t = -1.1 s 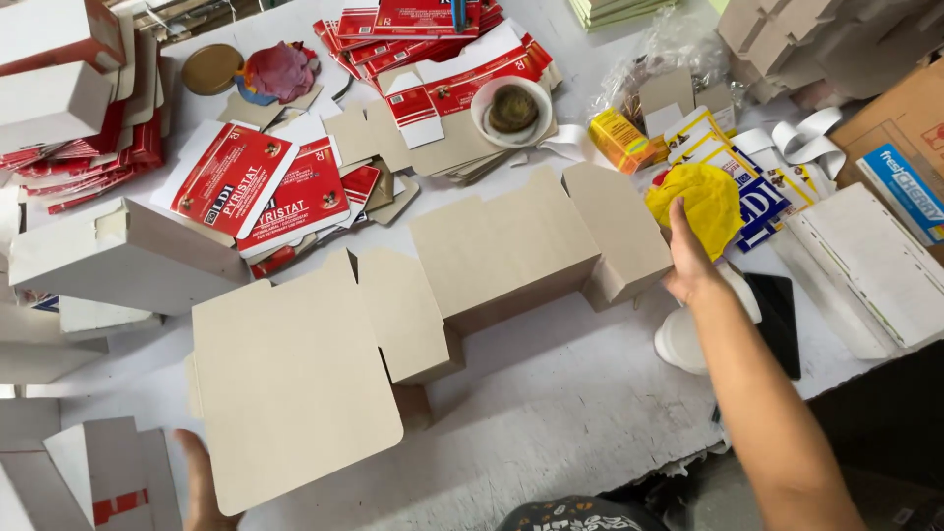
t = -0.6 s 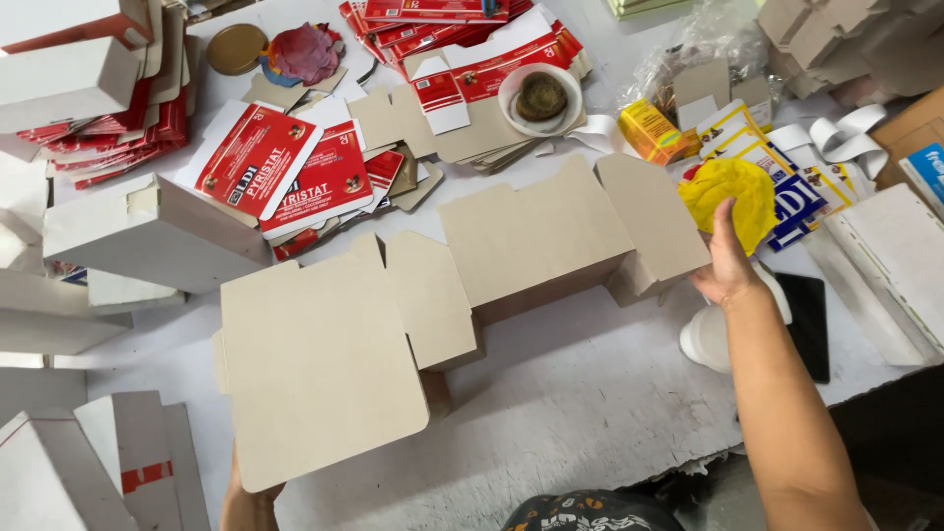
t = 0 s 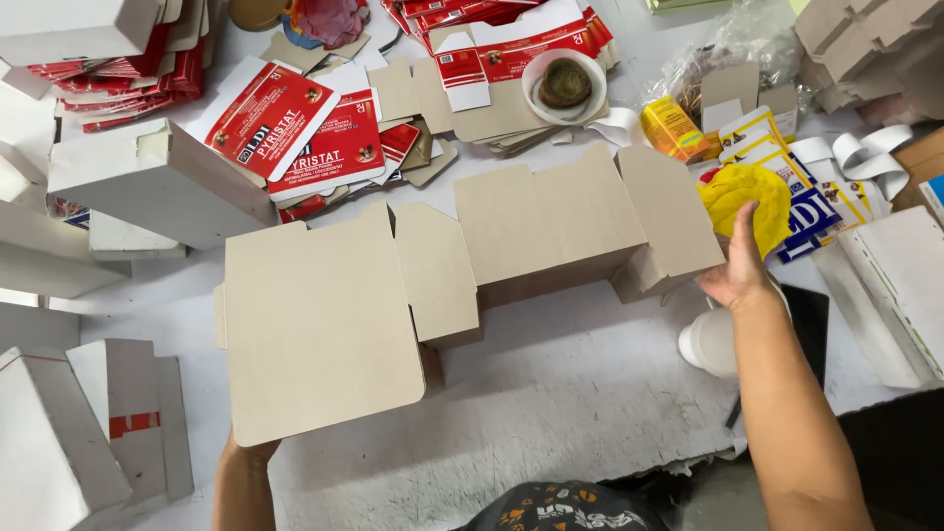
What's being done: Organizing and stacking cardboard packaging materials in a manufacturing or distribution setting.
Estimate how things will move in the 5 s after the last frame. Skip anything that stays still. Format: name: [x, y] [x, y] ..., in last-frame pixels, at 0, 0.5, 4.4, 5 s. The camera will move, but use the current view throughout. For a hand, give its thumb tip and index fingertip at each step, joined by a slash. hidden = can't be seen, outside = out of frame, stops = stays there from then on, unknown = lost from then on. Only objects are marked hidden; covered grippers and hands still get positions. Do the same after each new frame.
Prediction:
stack of die-cut cardboard blanks: [450, 268] [448, 267] [436, 315] [436, 315]
plastic tub of white glue: [712, 342] [712, 342] [712, 342] [641, 380]
translucent round plastic lid: [720, 341] [720, 341] [720, 341] [645, 375]
left hand: [276, 365]/[289, 351] [263, 343]/[273, 331] outside/[427, 513] outside/[523, 512]
right hand: [758, 202]/[679, 216] [682, 193]/[659, 197] [525, 438]/[521, 416] [610, 426]/[638, 370]

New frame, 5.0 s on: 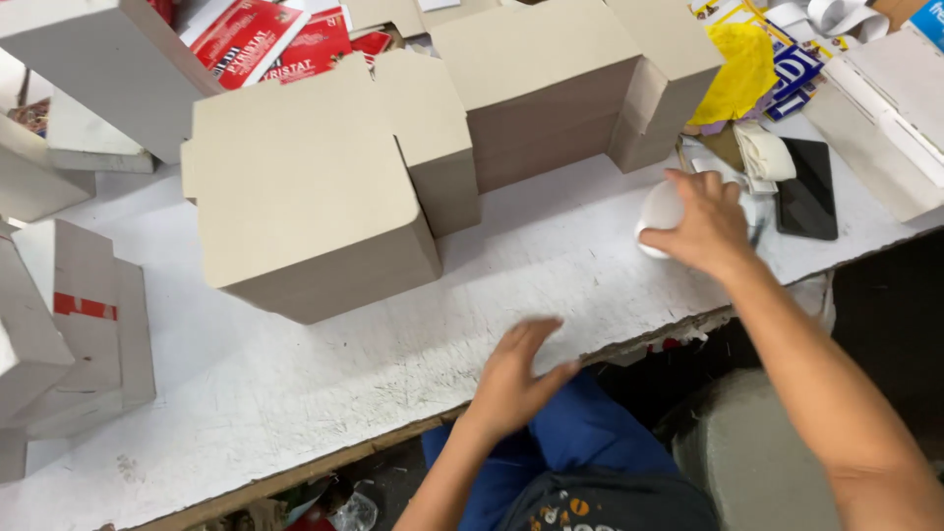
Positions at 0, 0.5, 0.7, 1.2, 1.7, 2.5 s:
plastic tub of white glue: [671, 221] [667, 238] [669, 230] [747, 173] [783, 166] [791, 181]
translucent round plastic lid: [676, 211] [688, 214] [747, 185] hidden hidden hidden
slim dark cutter: [757, 233] [757, 233] [762, 232] [775, 229] [838, 192] [853, 209]
left hand: [573, 365]/[553, 317] [676, 273]/[639, 220] [676, 268]/[638, 218] [749, 221]/[714, 165] [792, 211]/[751, 155] [524, 299]/[507, 275]
right hand: [645, 241]/[672, 169] [674, 227]/[690, 168] [776, 170]/[746, 154] [766, 234]/[804, 203] [839, 198]/[846, 184] [726, 217]/[854, 176]

